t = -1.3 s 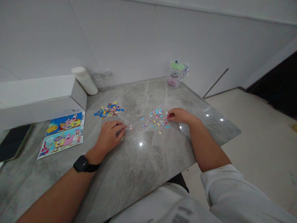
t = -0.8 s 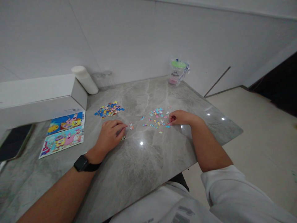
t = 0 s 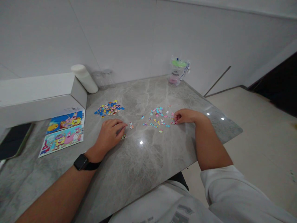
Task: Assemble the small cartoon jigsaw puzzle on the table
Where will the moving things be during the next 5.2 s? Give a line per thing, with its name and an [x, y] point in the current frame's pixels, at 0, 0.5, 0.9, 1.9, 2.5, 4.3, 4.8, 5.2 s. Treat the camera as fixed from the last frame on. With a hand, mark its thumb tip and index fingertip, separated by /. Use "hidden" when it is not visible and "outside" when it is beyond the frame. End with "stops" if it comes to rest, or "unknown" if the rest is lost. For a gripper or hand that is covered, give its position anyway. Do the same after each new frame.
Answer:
pink puzzle piece: [175, 122] [173, 122] [170, 120] [131, 127] [127, 133] [133, 134] stops
left hand: [124, 128]/[127, 126] [124, 127]/[127, 126] [118, 123]/[121, 121] [121, 131]/[123, 129] [127, 133]/[128, 137] [112, 129]/[116, 128] unknown
right hand: [177, 124]/[177, 123] [174, 124]/[173, 123] [174, 121]/[172, 121] [130, 128]/[135, 125] [127, 134]/[131, 133] [136, 134]/[134, 135] [153, 111]/[152, 111] [168, 109]/[168, 110]

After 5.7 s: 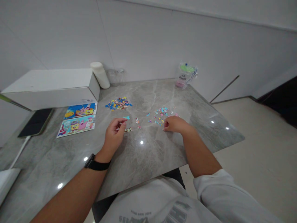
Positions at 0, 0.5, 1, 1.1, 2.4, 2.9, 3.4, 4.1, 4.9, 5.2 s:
cream patterned puzzle piece: [164, 129] [151, 131] [132, 120] [132, 122] [132, 128] [132, 130] [135, 129] stops
left hand: [126, 124]/[127, 121] [124, 122]/[126, 121] [133, 128]/[131, 120] [133, 128]/[133, 120] [130, 129]/[131, 123] [129, 131]/[132, 130] [130, 131]/[134, 130] [129, 131]/[132, 131] [136, 133]/[140, 131] [136, 133]/[140, 130]
right hand: [165, 130]/[166, 129] [154, 131]/[153, 130] [136, 121]/[137, 117] [135, 123]/[137, 119] [136, 127]/[134, 126] [135, 130]/[134, 130] [140, 128]/[138, 127] [140, 128]/[139, 127] [174, 107]/[174, 107] [172, 116]/[170, 115]

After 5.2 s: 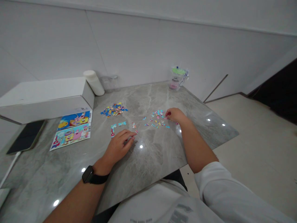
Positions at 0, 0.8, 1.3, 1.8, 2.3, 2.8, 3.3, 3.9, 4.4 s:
white and pink puzzle piece: hidden hidden hidden [165, 119] [165, 118] [154, 114] [140, 124] [134, 129] [135, 131]
left hand: [133, 138]/[137, 135] [133, 138]/[136, 135] [133, 137]/[136, 135] [133, 138]/[137, 135] [124, 132]/[129, 129] [121, 131]/[125, 125] [125, 132]/[127, 126] [132, 133]/[132, 129] [134, 134]/[133, 131]
right hand: [167, 117]/[166, 117] [164, 122]/[162, 122] [167, 119]/[164, 119] [168, 122]/[165, 122] [167, 122]/[166, 121] [155, 117]/[154, 115] [141, 124]/[140, 123] [136, 129]/[135, 127] [140, 132]/[137, 132]

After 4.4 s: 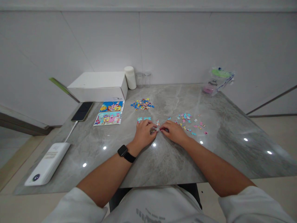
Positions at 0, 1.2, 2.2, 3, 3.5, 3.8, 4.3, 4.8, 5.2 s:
left hand: [157, 131]/[157, 128] [158, 135]/[160, 132] [161, 138]/[163, 132] [163, 141]/[164, 133] [163, 141]/[163, 132] [163, 141]/[164, 132] [163, 141]/[164, 132] [162, 140]/[163, 133] [162, 139]/[164, 133]
right hand: [162, 130]/[160, 130] [163, 130]/[162, 130] [164, 128]/[157, 125] [162, 126]/[159, 125] [162, 127]/[160, 127] [162, 127]/[160, 127] [164, 128]/[161, 128] [164, 126]/[162, 126] [196, 106]/[193, 105]

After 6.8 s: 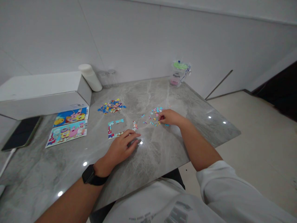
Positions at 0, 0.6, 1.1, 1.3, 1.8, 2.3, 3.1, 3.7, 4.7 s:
light blue puzzle piece: hidden hidden hidden hidden hidden hidden [161, 110] [158, 109] [117, 106]
left hand: [137, 141]/[141, 136] [137, 141]/[141, 136] [137, 141]/[141, 136] [136, 141]/[141, 136] [137, 141]/[141, 136] [137, 141]/[141, 137] [137, 141]/[141, 137] [137, 141]/[141, 137] [122, 109]/[120, 114]
right hand: [161, 122]/[159, 122] [159, 125]/[158, 125] [157, 119]/[155, 119] [158, 119]/[155, 120] [156, 119]/[151, 119] [158, 114]/[154, 112] [164, 113]/[161, 112] [160, 111]/[158, 110] [119, 109]/[116, 103]

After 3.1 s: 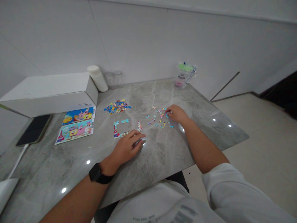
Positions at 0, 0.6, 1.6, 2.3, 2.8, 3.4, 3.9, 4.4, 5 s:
light blue puzzle piece: [166, 111] [163, 110] [124, 107] [126, 110] [126, 110] [130, 115] [132, 118] stops
left hand: [142, 141]/[146, 137] [142, 142]/[146, 137] [128, 109]/[126, 114] [127, 111]/[127, 114] [125, 110]/[125, 114] [123, 113]/[124, 115] [125, 122]/[126, 120] [126, 122]/[127, 120] [125, 116]/[126, 115]
right hand: [169, 114]/[165, 113] [165, 112]/[163, 111] [125, 109]/[123, 103] [128, 111]/[128, 109] [128, 111]/[129, 110] [133, 114]/[132, 114] [134, 118]/[133, 118] [135, 119]/[134, 119] [142, 101]/[142, 102]

